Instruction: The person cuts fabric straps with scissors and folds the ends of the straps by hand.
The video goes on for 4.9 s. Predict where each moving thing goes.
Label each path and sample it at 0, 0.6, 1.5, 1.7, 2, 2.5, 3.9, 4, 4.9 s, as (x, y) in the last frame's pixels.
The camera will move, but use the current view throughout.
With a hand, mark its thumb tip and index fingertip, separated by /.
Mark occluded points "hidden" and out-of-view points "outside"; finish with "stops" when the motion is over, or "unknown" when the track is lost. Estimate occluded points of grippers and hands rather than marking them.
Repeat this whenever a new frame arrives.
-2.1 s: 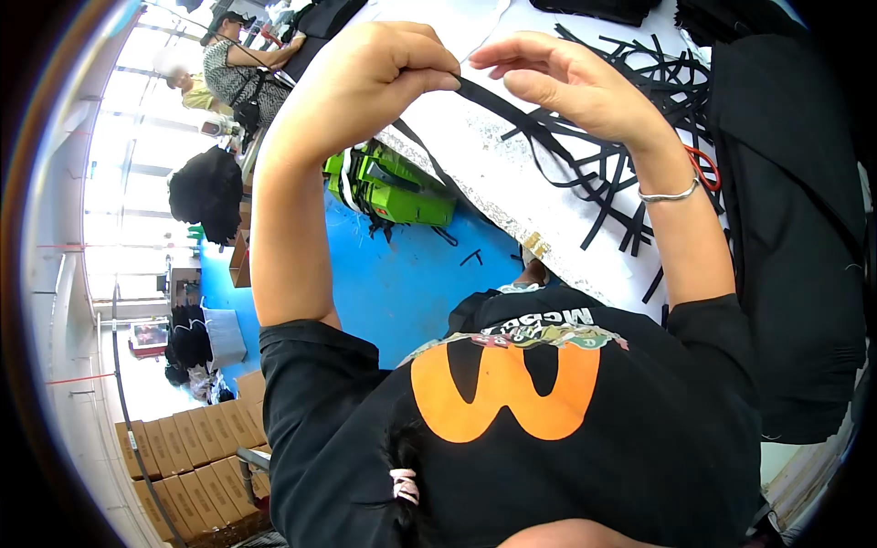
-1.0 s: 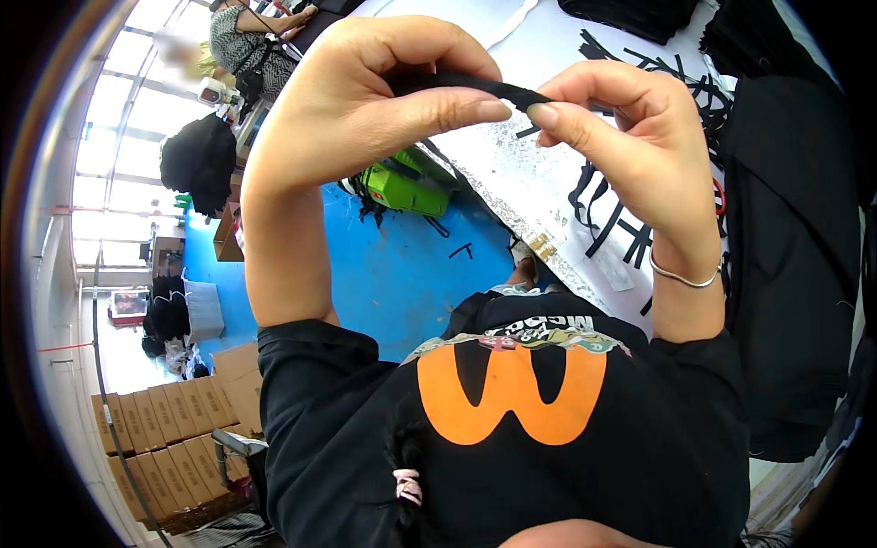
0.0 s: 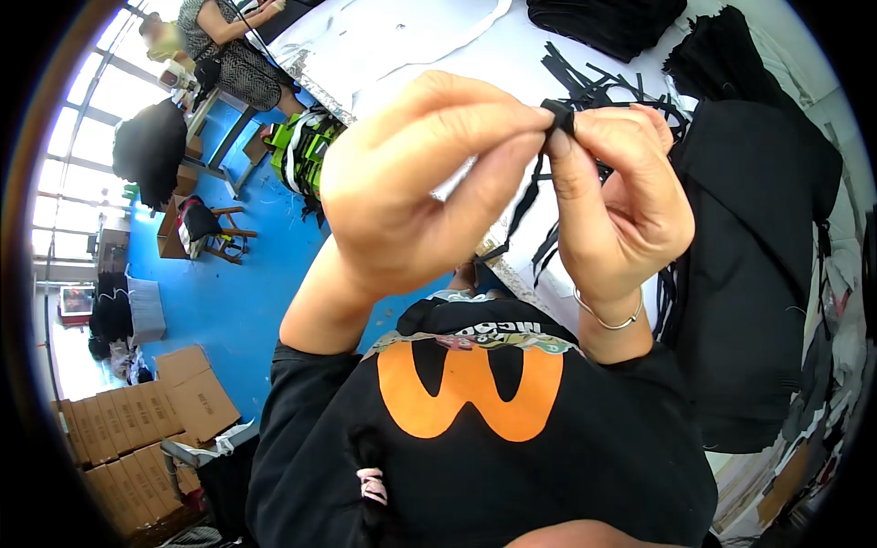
long black fabric strap: (556, 115) (534, 108) (510, 47) (507, 50) (399, 91) (309, 89) (444, 84) (443, 84) (406, 119)
left hand: (510, 139)/(531, 117) (520, 117)/(518, 90) (484, 36)/(485, 26) (487, 45)/(483, 29) (390, 40)/(384, 44) (294, 109)/(353, 74) (387, 198)/(402, 184) (381, 199)/(393, 184) (380, 192)/(408, 187)
right hand: (547, 140)/(559, 128) (534, 129)/(541, 114) (624, 103)/(639, 80) (524, 79)/(541, 34) (421, 69)/(414, 58) (315, 85)/(307, 80) outside outside outside

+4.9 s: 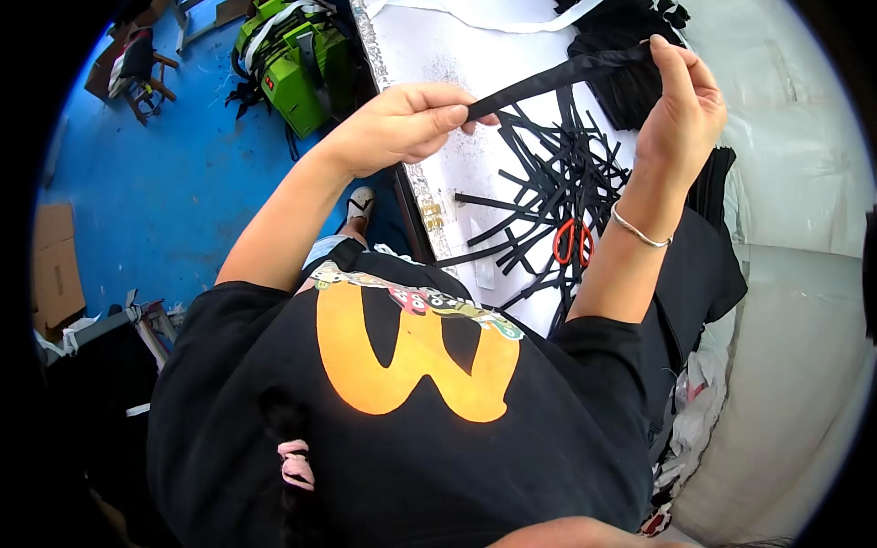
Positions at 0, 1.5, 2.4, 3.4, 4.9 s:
long black fabric strap: (555, 78) (535, 114) (555, 141) (452, 199) (448, 161)
left hand: (469, 109)/(485, 123) (363, 119)/(368, 119) (394, 146)/(392, 144) (445, 192)/(438, 189) (427, 157)/(445, 139)
right hand: (658, 42)/(656, 43) (732, 142)/(726, 144) (732, 177)/(729, 180) (466, 203)/(467, 202) (457, 178)/(446, 186)

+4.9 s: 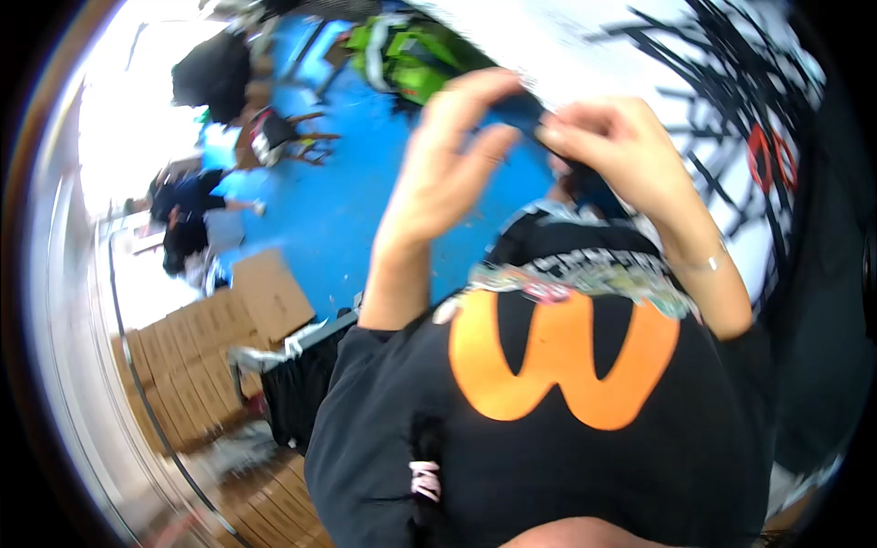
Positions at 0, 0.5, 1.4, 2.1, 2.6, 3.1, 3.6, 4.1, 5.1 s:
long black fabric strap: (537, 121) (532, 175) (599, 86) (516, 82) (581, 82) (655, 93) (688, 104) (723, 117) (706, 127)
red-handled scissors: (769, 151) (769, 151) (769, 151) (769, 151) (769, 151) (768, 144) (785, 181) (757, 190) (774, 189)
left hand: (512, 127)/(522, 99) (519, 170)/(513, 170) (443, 96)/(443, 103) (499, 85)/(500, 84) (563, 73)/(560, 80) (642, 74)/(638, 78) (683, 81)/(679, 86) (717, 88)/(716, 94) (707, 113)/(700, 114)
right hand: (553, 135)/(553, 147) (521, 163)/(534, 175) (747, 98)/(746, 109) (537, 65)/(530, 57) (728, 101)/(736, 86) (774, 155)/(787, 154) (774, 177)/(778, 174) (811, 192)/(754, 215) (780, 167)/(778, 201)

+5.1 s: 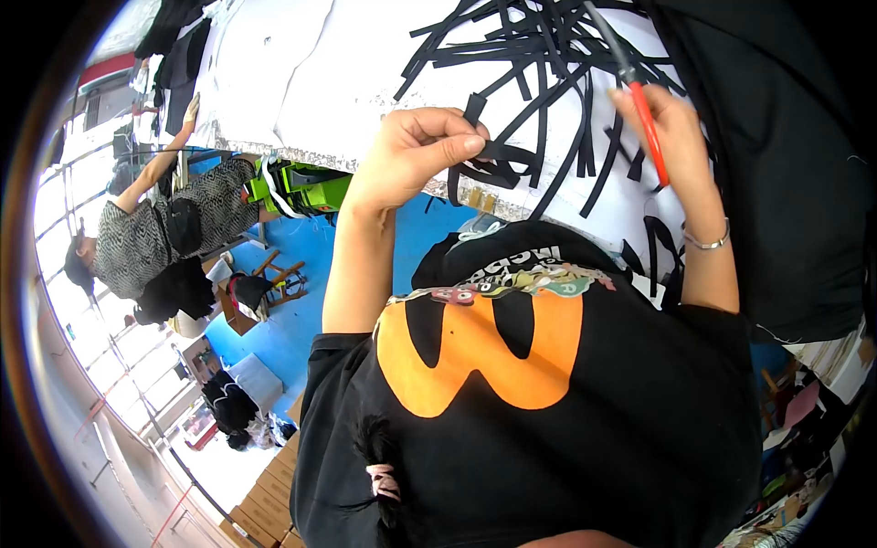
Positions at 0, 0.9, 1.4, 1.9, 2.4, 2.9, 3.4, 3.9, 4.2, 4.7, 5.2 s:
long black fabric strap: (491, 158) (456, 89) (426, 105) (436, 71) (441, 53) (322, 385) (281, 464) (235, 350) (224, 277) (226, 231) (326, 271)
left hand: (480, 146)/(479, 148) (440, 97)/(445, 102) (385, 127)/(389, 120) unknown
right hand: (615, 95)/(643, 125) (480, 82)/(493, 18) (506, 72)/(489, 27) unknown

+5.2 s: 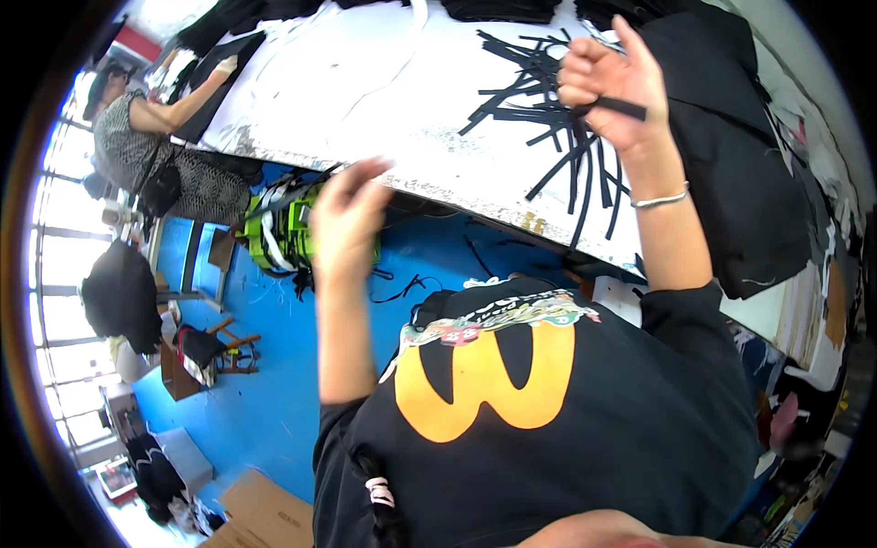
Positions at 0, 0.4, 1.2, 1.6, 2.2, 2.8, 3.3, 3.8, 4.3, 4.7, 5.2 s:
long black fabric strap: (610, 105) (479, 152) (515, 143) (403, 183) (468, 177) (394, 195) (443, 220) (434, 206) (455, 200) (446, 194) (460, 157)
left hand: (377, 182)/(373, 166) (487, 132)/(498, 148) (476, 180)/(478, 191) (372, 169)/(391, 176) (428, 270)/(438, 276) (367, 177)/(378, 164) (407, 214)/(424, 194) (406, 234)/(411, 226) (456, 208)/(465, 206) (444, 199)/(452, 196) (458, 158)/(452, 158)
right hand: (618, 22)/(582, 52) (587, 114)/(544, 98) (578, 67)/(565, 76) (603, 79)/(614, 81) (484, 104)/(463, 120) (427, 239)/(421, 254) (444, 226)/(425, 235) (466, 199)/(453, 176) (511, 182)/(508, 180) (528, 175)/(528, 171) (469, 159)/(462, 142)

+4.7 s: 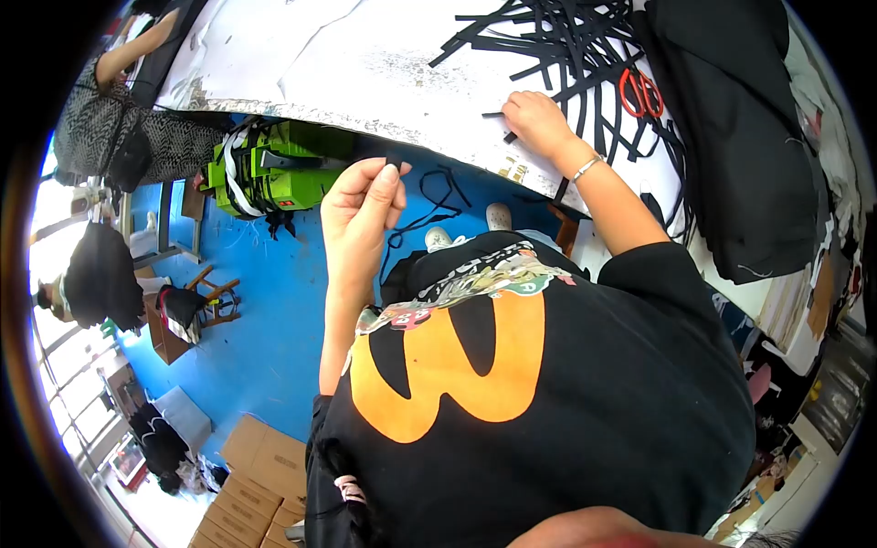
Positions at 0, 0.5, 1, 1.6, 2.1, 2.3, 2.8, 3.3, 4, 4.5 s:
long black fabric strap: (393, 162) (395, 133) (401, 160) (397, 170) (418, 186) (419, 181) (499, 100) (488, 80) (493, 67) (491, 73)
left hand: (390, 169)/(402, 162) (389, 138)/(380, 138) (390, 180)/(384, 178) (399, 191)/(395, 179) (410, 198)/(427, 186) (408, 195)/(434, 192) (396, 224)/(410, 233) (359, 214)/(367, 202) (343, 197)/(348, 187) (407, 174)/(412, 172)
right hand: (508, 118)/(509, 113) (410, 132)/(399, 107) (412, 178)/(405, 161) (433, 191)/(412, 183) (427, 194)/(425, 187) (427, 193)/(430, 184) outside unknown

